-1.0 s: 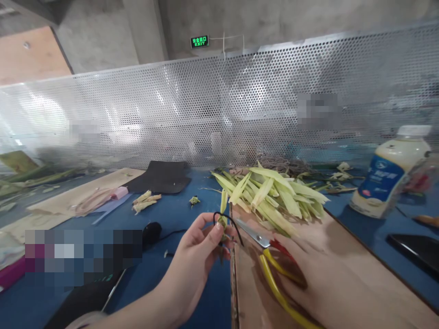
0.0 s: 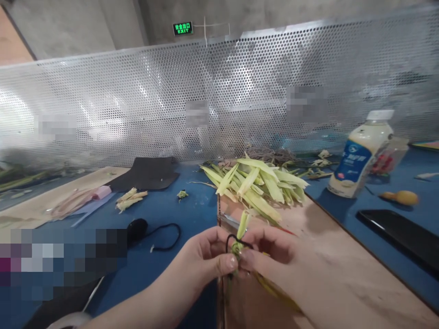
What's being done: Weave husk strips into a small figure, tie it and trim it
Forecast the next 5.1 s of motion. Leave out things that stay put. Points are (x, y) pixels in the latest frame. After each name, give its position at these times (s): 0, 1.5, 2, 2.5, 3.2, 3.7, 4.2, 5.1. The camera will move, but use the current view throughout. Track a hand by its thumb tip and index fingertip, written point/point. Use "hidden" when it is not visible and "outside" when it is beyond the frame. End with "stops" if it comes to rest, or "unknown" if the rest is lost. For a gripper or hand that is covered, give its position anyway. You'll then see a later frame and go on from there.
woven green husk figure: (238, 247) (243, 243) (240, 245) (238, 246) (241, 250) (236, 249) (236, 251) (236, 261)
short piece of black string: (235, 239) (241, 241) (243, 241) (245, 238) (250, 244) (244, 251) (247, 250) (233, 237)
left hand: (244, 262)/(239, 256) (237, 268)/(246, 252) (241, 264)/(248, 256) (240, 257)/(232, 246) (243, 262)/(238, 249) (238, 252)/(231, 242) (240, 253)/(233, 244) (239, 248)/(236, 245)
right hand: (237, 249)/(240, 247) (240, 249)/(238, 252) (239, 253)/(234, 254) (249, 246)/(239, 244) (240, 245)/(245, 256) (255, 254)/(249, 249) (256, 253)/(250, 260) (264, 257)/(252, 252)

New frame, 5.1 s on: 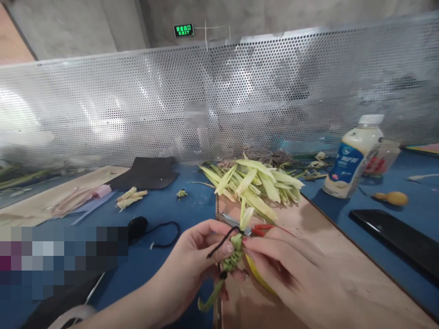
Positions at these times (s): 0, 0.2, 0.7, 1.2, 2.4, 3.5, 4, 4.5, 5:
woven green husk figure: (232, 255) (233, 257) (236, 260) (235, 260) (239, 264) (237, 254) stops
short piece of black string: (230, 233) (231, 236) (233, 240) (232, 245) (239, 252) (238, 248) (240, 252) stops
left hand: (235, 243)/(233, 241) (237, 245)/(235, 243) (243, 250)/(239, 247) (242, 253)/(231, 246) (237, 250)/(232, 257) (239, 248)/(236, 245) (237, 248)/(233, 246) (236, 247)/(238, 246) (238, 248)/(237, 247)
right hand: (258, 251)/(247, 246) (256, 251)/(248, 248) (263, 261)/(248, 257) (265, 269)/(248, 255) (267, 272)/(249, 264) (247, 250)/(247, 246) (245, 250)/(249, 247) stops

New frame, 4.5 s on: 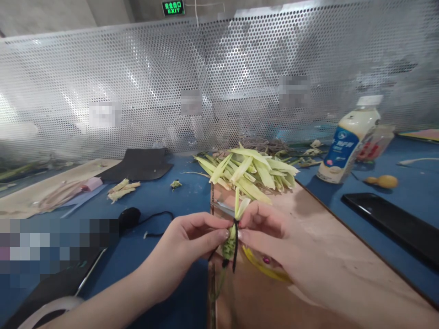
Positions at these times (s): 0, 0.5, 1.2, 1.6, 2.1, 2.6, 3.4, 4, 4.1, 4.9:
woven green husk figure: (230, 240) (230, 241) (230, 240) (230, 237) (226, 235) (226, 233) (228, 234) (222, 226) (226, 233) (224, 231)
short piece of black string: (236, 238) (233, 236) (229, 233) (228, 232) (225, 240) (225, 238) (227, 231) (217, 223) (223, 230) (221, 228)
left hand: (229, 232)/(231, 231) (230, 233)/(230, 231) (229, 230)/(231, 227) (230, 229)/(228, 227) (224, 241)/(232, 233) (223, 239)/(231, 232) (226, 243)/(234, 233) (224, 236)/(226, 235) (227, 243)/(231, 240) (227, 243)/(230, 238)
right hand: (238, 232)/(246, 230) (237, 232)/(245, 233) (245, 227)/(247, 223) (236, 220)/(240, 230) (232, 226)/(235, 233) (233, 225)/(233, 231) (236, 230)/(232, 230) (252, 240)/(241, 238) (249, 244)/(240, 242) (247, 254)/(231, 243)

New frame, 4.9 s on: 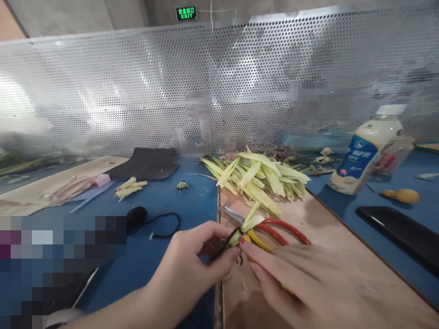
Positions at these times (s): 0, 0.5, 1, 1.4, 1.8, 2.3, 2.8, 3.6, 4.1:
short piece of black string: (232, 236) (233, 239) (234, 238) (236, 241) (235, 240) (234, 240) (235, 246) (236, 250) (237, 255)
right hand: (260, 266)/(244, 252) (266, 258)/(243, 250) (269, 265)/(245, 254) (270, 264)/(244, 255) (269, 267)/(242, 254) (268, 269)/(240, 254) (269, 264)/(239, 239) (272, 262)/(240, 241) (257, 262)/(241, 254)

